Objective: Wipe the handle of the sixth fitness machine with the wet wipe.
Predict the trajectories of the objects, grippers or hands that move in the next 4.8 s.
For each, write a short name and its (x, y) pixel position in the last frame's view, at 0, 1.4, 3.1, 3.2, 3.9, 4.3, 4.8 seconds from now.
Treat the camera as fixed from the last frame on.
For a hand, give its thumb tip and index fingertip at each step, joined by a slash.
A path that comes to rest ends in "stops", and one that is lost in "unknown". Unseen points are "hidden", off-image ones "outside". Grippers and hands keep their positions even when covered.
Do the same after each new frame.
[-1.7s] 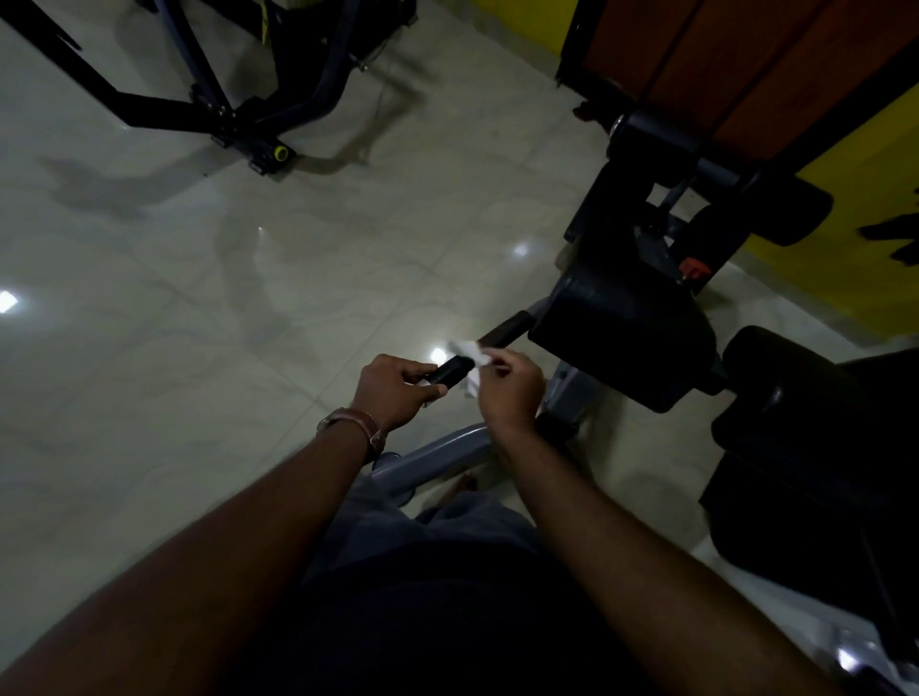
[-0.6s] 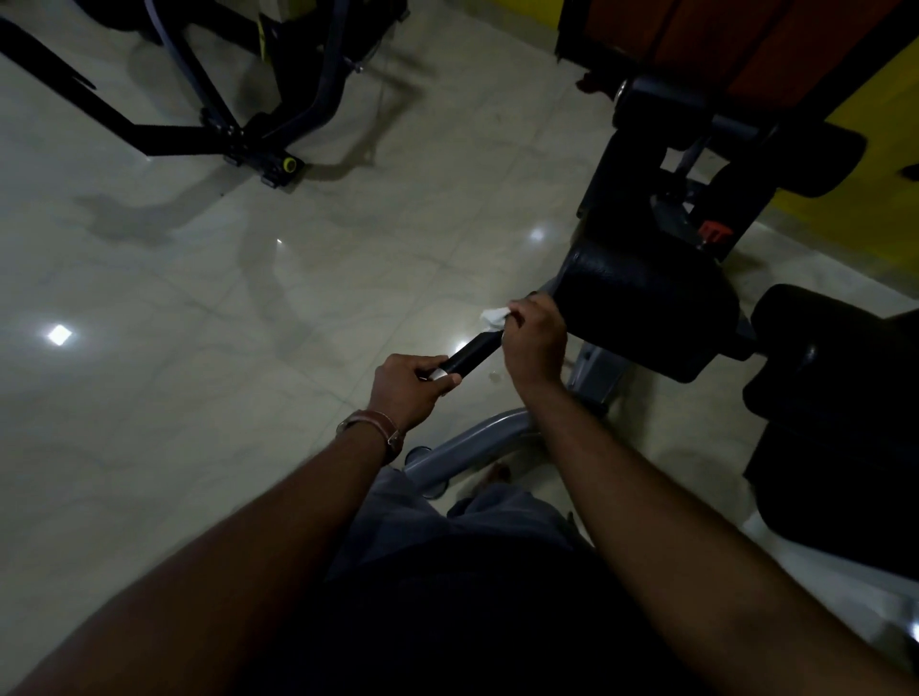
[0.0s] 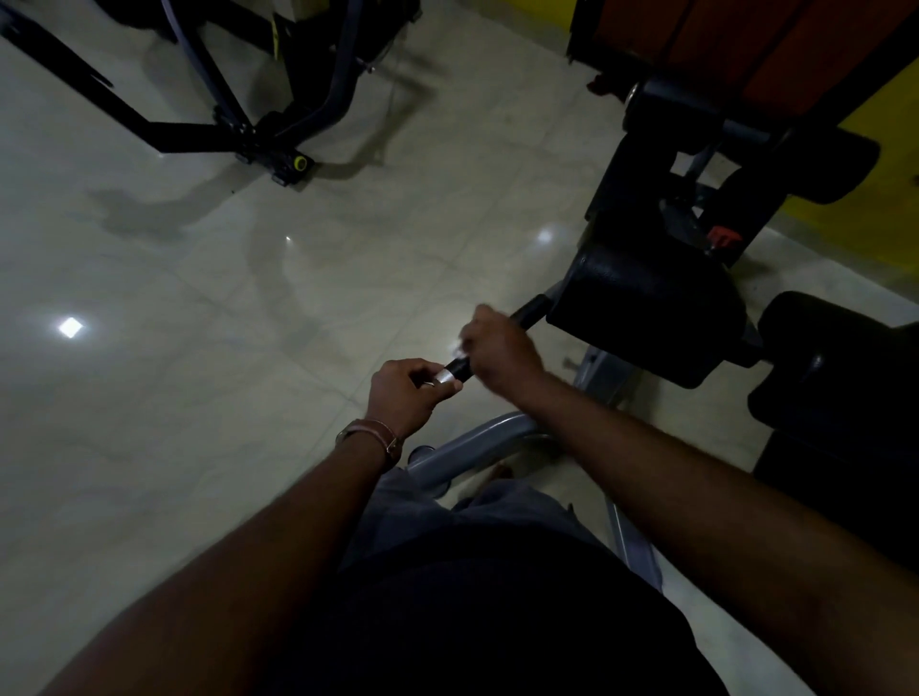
white wet wipe: (459, 347) (482, 376) (529, 340) (504, 362) (454, 364) (461, 355) (435, 380)
left hand: (459, 384)/(447, 378) (459, 385)/(449, 377) (458, 384)/(448, 373) (458, 383)/(449, 373) (455, 386)/(444, 379) (454, 384)/(443, 377) (445, 386)/(432, 401)
right hand: (472, 349)/(471, 349) (478, 375)/(479, 369) (519, 360)/(514, 358) (503, 371)/(494, 368) (487, 354)/(469, 355) (482, 349)/(476, 353) (445, 366)/(439, 375)

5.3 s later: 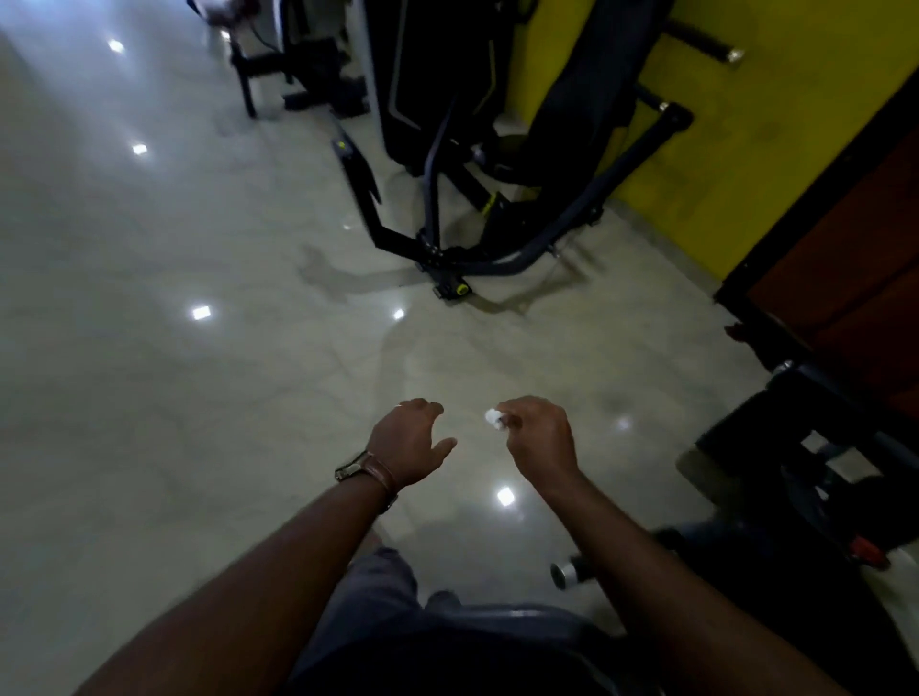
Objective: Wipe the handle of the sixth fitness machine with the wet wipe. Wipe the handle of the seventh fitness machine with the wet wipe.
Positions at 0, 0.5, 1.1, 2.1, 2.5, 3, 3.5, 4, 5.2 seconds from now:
white wet wipe: (494, 418) (379, 237) (491, 139) (648, 69) (658, 80) (655, 89) (656, 108) (658, 96) (642, 81)
left hand: (451, 431)/(436, 401) (322, 281)/(316, 265) (428, 159)/(427, 147) (611, 78)/(615, 72) (634, 87)/(641, 79) (632, 89)/(644, 89) (628, 94)/(645, 84) (631, 77)/(625, 74) (632, 69)/(631, 63)
right hand: (510, 424)/(489, 420) (376, 230)/(378, 229) (498, 140)/(496, 132) (653, 68)/(650, 70) (661, 73)/(658, 89) (656, 92)/(659, 94) (658, 107)/(650, 108) (665, 95)/(659, 98) (643, 81)/(639, 88)

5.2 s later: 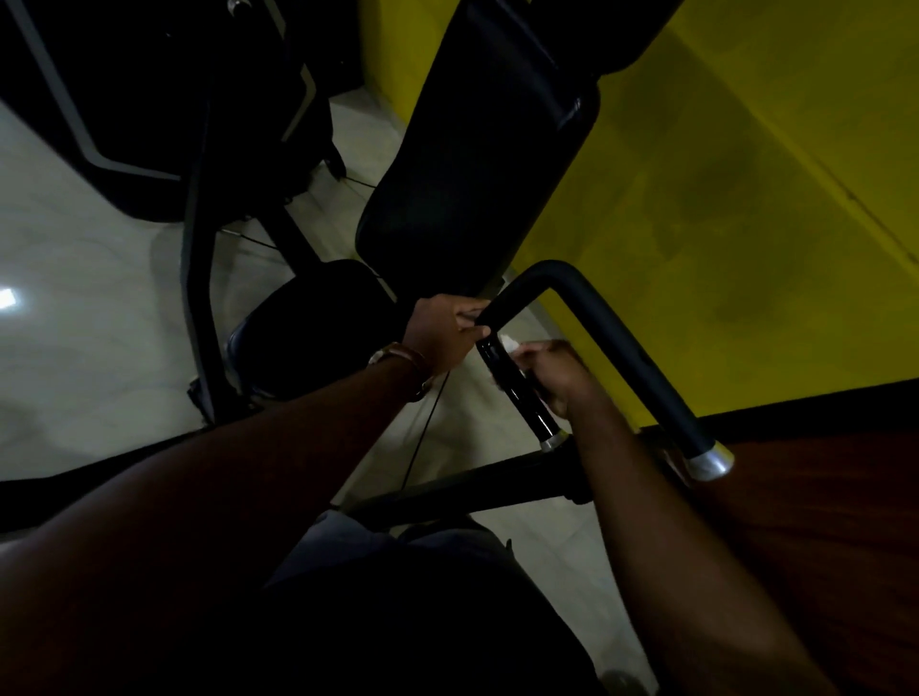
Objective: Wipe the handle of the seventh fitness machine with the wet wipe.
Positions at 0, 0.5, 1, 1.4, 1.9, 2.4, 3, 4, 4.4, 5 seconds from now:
white wet wipe: (508, 344) (491, 371) (478, 295) (498, 309) (525, 328) (540, 302) hidden (555, 250) (539, 254) (555, 310)
left hand: (484, 332)/(486, 303) (461, 337)/(473, 321) (461, 340)/(471, 331) (474, 344)/(469, 325) (478, 334)/(480, 309) (473, 330)/(488, 305) (477, 304)/(491, 302) (518, 313)/(535, 286) (515, 300)/(531, 285) (495, 318)/(541, 278)
right hand: (509, 352)/(503, 357) (503, 376)/(487, 375) (491, 350)/(488, 339) (470, 321)/(476, 323) (521, 323)/(529, 328) (539, 304)/(534, 306) (494, 296)/(498, 300) (563, 254)/(561, 258) (543, 299)/(543, 298) (542, 315)/(534, 304)

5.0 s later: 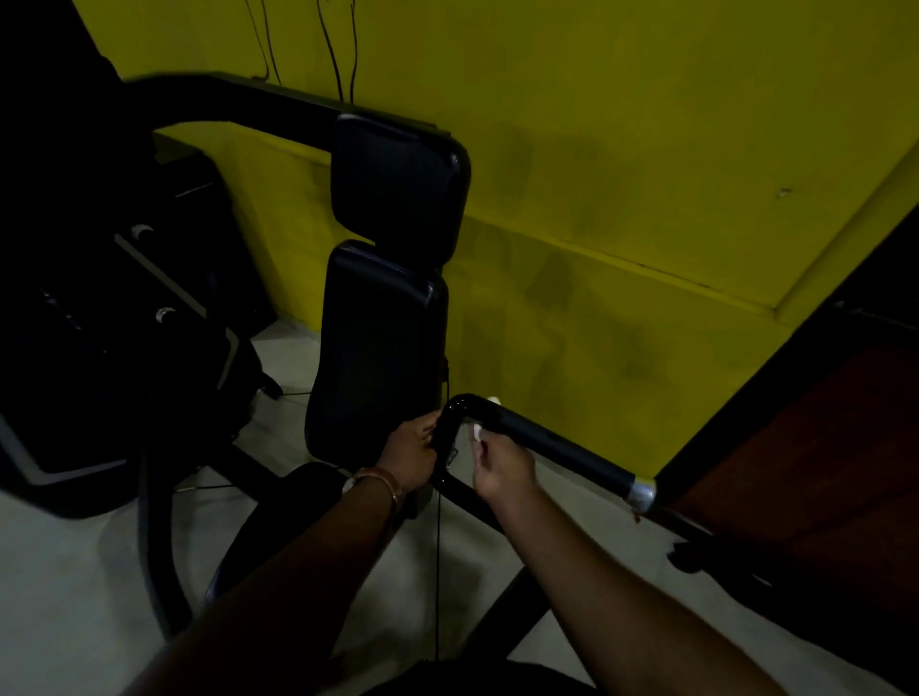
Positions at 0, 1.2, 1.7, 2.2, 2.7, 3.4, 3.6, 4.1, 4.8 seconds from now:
white wet wipe: (480, 429) (475, 396) (505, 435) (526, 429) (518, 439) (509, 426) (510, 418) (518, 416) (539, 424)
left hand: (437, 457)/(457, 411) (464, 418)/(474, 404) (463, 417)/(476, 398) (460, 418)/(477, 395) (467, 409)/(479, 405) (472, 422)/(474, 394) (462, 424)/(471, 391) (468, 426)/(482, 413) (498, 447)/(534, 426)
right hand: (471, 437)/(463, 432) (497, 409)/(506, 417) (528, 445)/(525, 444) (547, 429)/(533, 424) (521, 446)/(512, 446) (533, 433)/(521, 438) (533, 454)/(525, 445) (522, 418)/(523, 425) (552, 428)/(540, 426)

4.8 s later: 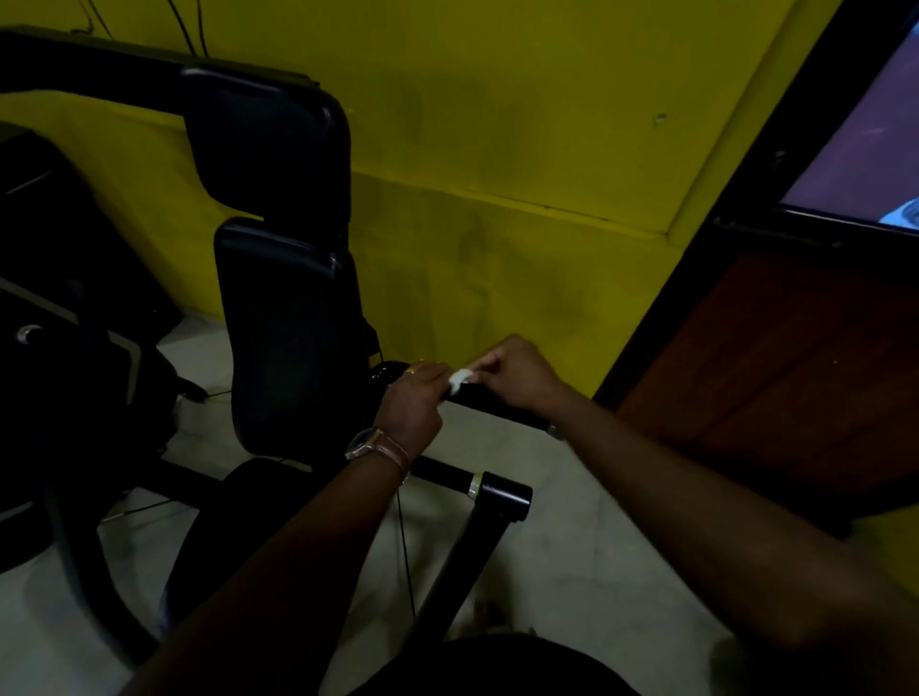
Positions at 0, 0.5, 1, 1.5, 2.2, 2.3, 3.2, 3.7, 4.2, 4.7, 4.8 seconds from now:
white wet wipe: (461, 379) (459, 401) (486, 409) (537, 437) (519, 394) (527, 431) (532, 426) (568, 399) (580, 415) (526, 415) (503, 413)
left hand: (425, 409)/(456, 382) (427, 406)/(451, 381) (466, 415)/(448, 395) (480, 406)/(448, 383) (499, 412)/(454, 382) (500, 411)/(456, 380) (551, 417)/(533, 404) (546, 431)/(530, 407) (525, 421)/(533, 388) (473, 408)/(471, 374) (473, 407)/(471, 373)
right hand: (473, 381)/(462, 381) (468, 409)/(461, 393) (520, 399)/(509, 401) (535, 412)/(527, 431) (532, 429)/(516, 419) (558, 431)/(535, 426) (557, 414)/(533, 415) (566, 421)/(566, 418) (565, 432)/(565, 430) (553, 436)/(538, 412) (541, 441)/(517, 419)

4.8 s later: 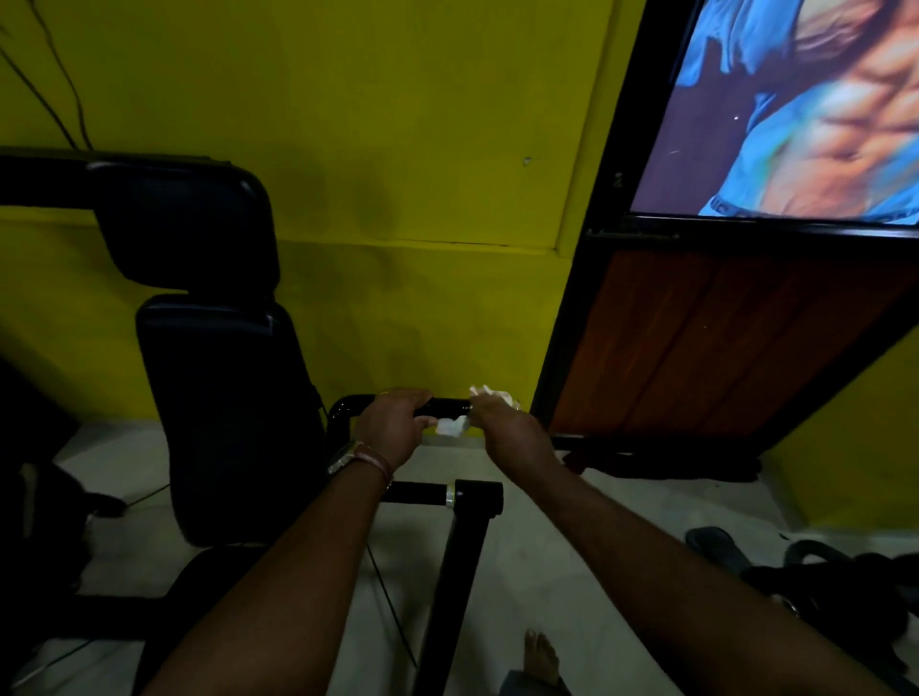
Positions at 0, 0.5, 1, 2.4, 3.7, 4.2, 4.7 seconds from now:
white wet wipe: (462, 416) (453, 425) (438, 422) (427, 429) hidden hidden hidden
left hand: (434, 418)/(425, 391) (430, 427)/(420, 404) (421, 415)/(399, 396) (413, 422)/(398, 392) unknown
right hand: (500, 431)/(475, 419) (481, 419)/(465, 416) (463, 399)/(457, 402) (427, 411)/(427, 410) unknown

